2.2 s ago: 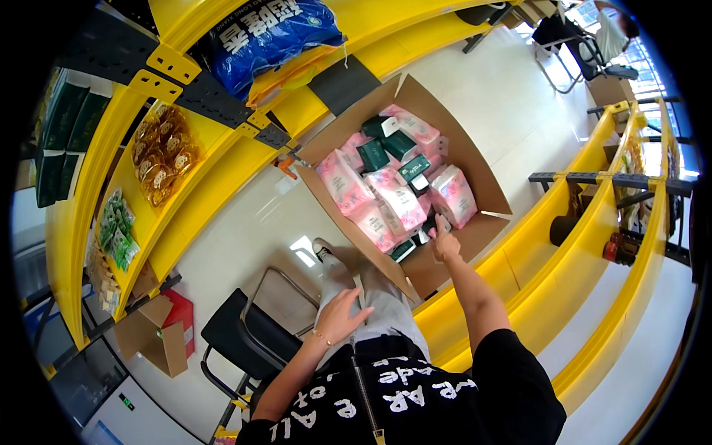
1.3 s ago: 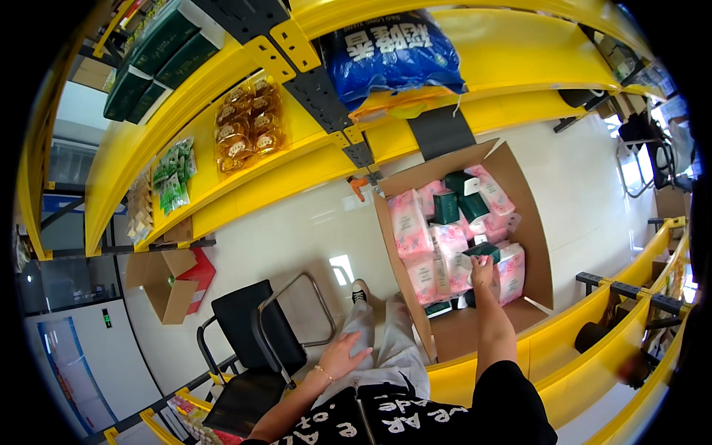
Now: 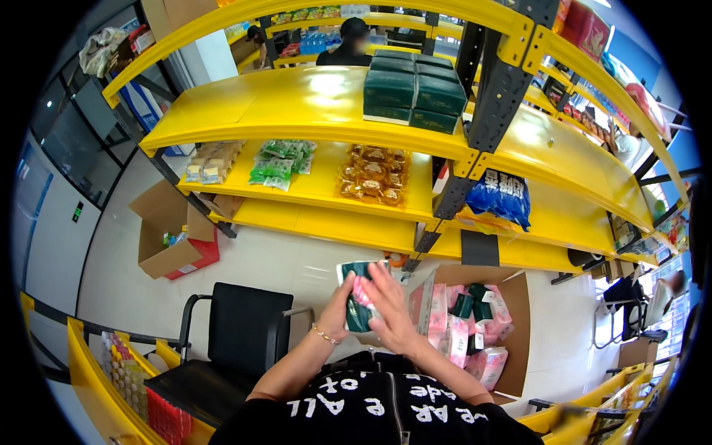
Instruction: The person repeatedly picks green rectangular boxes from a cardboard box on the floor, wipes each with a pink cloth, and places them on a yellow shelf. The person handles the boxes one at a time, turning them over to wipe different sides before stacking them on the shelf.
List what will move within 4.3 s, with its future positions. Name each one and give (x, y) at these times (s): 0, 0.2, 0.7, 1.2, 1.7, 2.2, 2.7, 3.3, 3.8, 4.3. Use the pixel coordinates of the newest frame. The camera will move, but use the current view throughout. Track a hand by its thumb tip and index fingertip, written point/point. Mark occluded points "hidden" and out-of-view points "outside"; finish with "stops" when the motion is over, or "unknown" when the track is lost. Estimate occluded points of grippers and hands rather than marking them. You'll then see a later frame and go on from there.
green tissue box: (359, 295) (327, 277) (284, 257) (338, 267) (369, 249) (356, 249) (371, 266) (346, 237) (365, 260) (346, 264)
pink cloth: (363, 291) (319, 272) (274, 255) (364, 234) (402, 246) (389, 253) (394, 242) (388, 247) (401, 240) (372, 259)
left hand: (350, 272)/(372, 273) (317, 258)/(344, 254) (273, 245)/(298, 243) (342, 261)/(343, 243) (371, 252)/(359, 228) (363, 244)/(355, 228) (379, 267)/(376, 243) (345, 245)/(337, 229) (366, 267)/(356, 235) (338, 249)/(340, 245)
right hand: (368, 317)/(363, 281) (326, 291)/(319, 257) (280, 270)/(272, 244) (361, 240)/(359, 228) (390, 256)/(401, 227) (371, 271)/(387, 233) (383, 259)/(388, 236) (372, 257)/(386, 229) (390, 249)/(391, 233) (367, 269)/(367, 242)

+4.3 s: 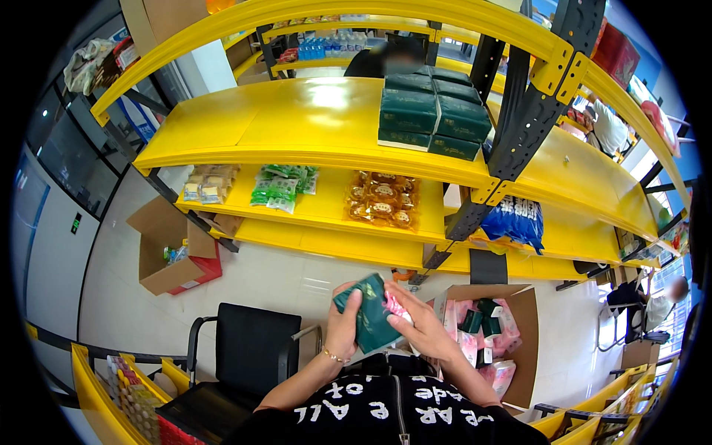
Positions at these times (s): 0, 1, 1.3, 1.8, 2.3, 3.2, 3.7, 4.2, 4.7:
green tissue box: (368, 313) (384, 318) (386, 314) (372, 303) (361, 296) (356, 300) (323, 278) (316, 260) (305, 257)
pink cloth: (395, 306) (386, 298) (409, 286) (408, 293) (385, 298) (390, 278) (336, 312) (360, 267) (352, 272)
left hand: (358, 292)/(358, 285) (392, 326)/(373, 270) (392, 322)/(360, 267) (364, 294)/(343, 269) (364, 297)/(354, 269) (331, 274)/(358, 260) (295, 262)/(323, 257) (284, 261)/(287, 253) (280, 261)/(274, 242)
right hand: (391, 318)/(389, 288) (384, 310)/(386, 285) (417, 282)/(394, 282) (406, 299)/(397, 273) (380, 313)/(382, 273) (378, 288)/(383, 255) (324, 321)/(331, 288) (342, 272)/(350, 255) (340, 273)/(350, 247)

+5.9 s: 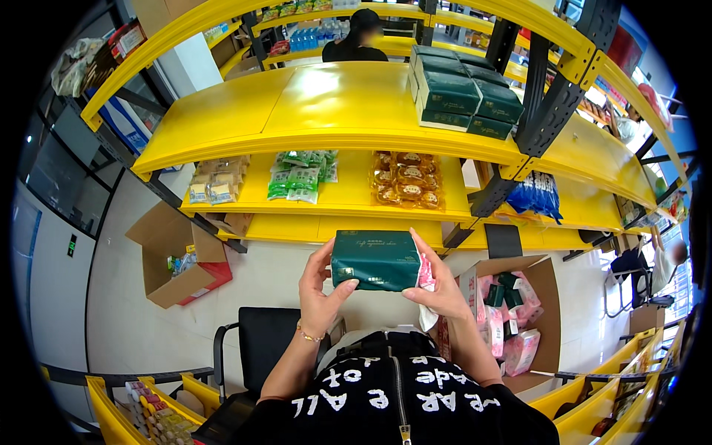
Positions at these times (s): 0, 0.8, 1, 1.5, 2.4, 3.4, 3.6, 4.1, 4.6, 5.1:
green tissue box: (376, 260) (389, 251) (389, 252) (379, 248) (375, 242) (365, 255) (381, 249) (418, 152) (440, 29) (470, 46)
pink cloth: (426, 278) (431, 276) (431, 276) (428, 268) (431, 273) (423, 286) (429, 289) (473, 203) (481, 40) (496, 50)
left hand: (357, 282)/(335, 240) (365, 288)/(346, 240) (361, 283)/(344, 242) (354, 276)/(338, 246) (351, 285)/(338, 248) (334, 281)/(324, 266) (350, 279)/(338, 249) (385, 194)/(376, 155) (415, 36)/(409, 27) (447, 51)/(452, 43)
right hand: (402, 295)/(412, 231) (407, 275)/(408, 260) (410, 271)/(409, 262) (413, 267)/(407, 262) (417, 274)/(412, 252) (404, 291)/(408, 257) (412, 290)/(423, 252) (455, 198)/(461, 168) (472, 46)/(473, 41) (493, 50)/(494, 50)

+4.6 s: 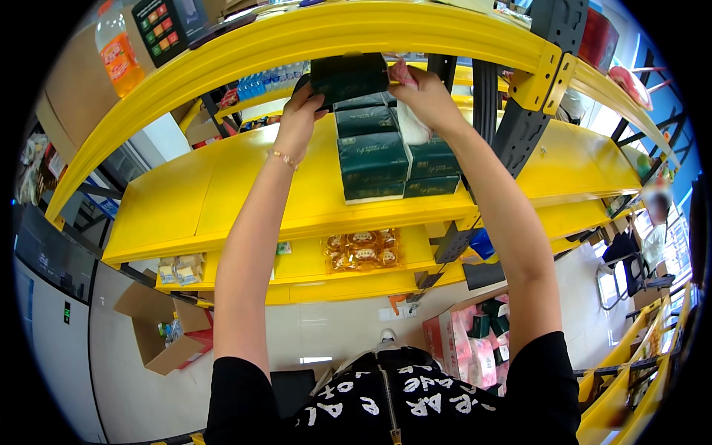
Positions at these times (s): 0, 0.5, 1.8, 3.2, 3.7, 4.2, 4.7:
green tissue box: (349, 77) (401, 79) (405, 86) (411, 92) stops
green tissue box: (493, 307) (493, 307) (493, 307) (493, 307) (493, 307) (490, 306) (483, 326)
pink cloth: (403, 78) (432, 76) (433, 86) (454, 377) (484, 373) (498, 308) (484, 346)
left hand: (320, 96)/(316, 83) (372, 94)/(379, 81) (377, 104)/(379, 84) (384, 377)/(389, 373) (439, 388)/(440, 387) (410, 401)/(410, 403) (433, 386)/(430, 386)
right hand: (392, 90)/(395, 80) (429, 77)/(431, 75) (430, 93)/(437, 90) (450, 383)/(453, 375) (483, 374)/(486, 371) (489, 313)/(504, 300) (483, 337)/(485, 337)

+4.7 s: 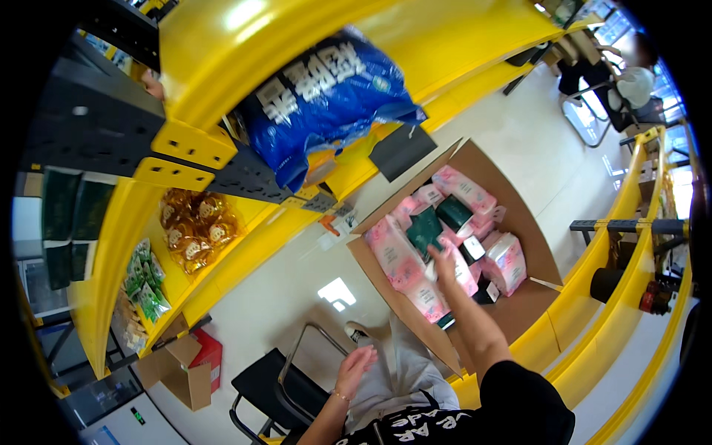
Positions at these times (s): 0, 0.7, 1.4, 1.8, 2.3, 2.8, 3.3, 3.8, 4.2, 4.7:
green tissue box: (424, 230) (273, 376) (228, 402) (221, 409) (227, 434) outside outside outside outside outside
pink cloth: (437, 256) (308, 419) (205, 443) outside outside (196, 441) outside outside outside outside
left hand: (367, 353)/(370, 347) (247, 383)/(272, 355) (214, 423)/(226, 393) (202, 424)/(207, 396) (207, 444)/(213, 416) outside/(229, 420) outside/(201, 423) outside/(223, 423) outside/(201, 432) outside/(210, 440)
right hand: (428, 247)/(436, 240) (296, 426)/(290, 394) outside outside outside outside/(190, 431) outside outside outside outside

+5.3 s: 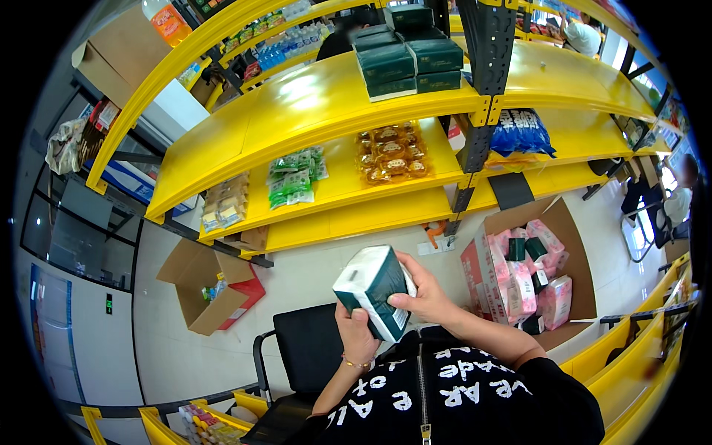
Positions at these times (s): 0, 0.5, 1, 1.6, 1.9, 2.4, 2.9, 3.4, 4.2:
green tissue box: (376, 293) (356, 283) (365, 287) (359, 296) (361, 291) (345, 283) (365, 298) (347, 283) (333, 284)
pink cloth: (395, 277) (387, 279) (371, 277) (361, 277) (380, 258) (379, 272) (376, 261) (373, 258) (341, 276)
left hand: (360, 312)/(358, 275) (344, 295)/(328, 271) (374, 303)/(343, 275) (374, 306)/(349, 280) (353, 294)/(336, 275) (319, 287)/(323, 272) (356, 300)/(349, 271) (330, 282)/(336, 275) (317, 288)/(337, 267)
right hand: (387, 299)/(385, 252) (367, 312)/(382, 266) (367, 309)/(363, 284) (357, 317)/(357, 281) (377, 284)/(379, 255) (363, 291)/(374, 262) (371, 291)/(367, 258) (366, 283)/(371, 253) (348, 316)/(342, 278)

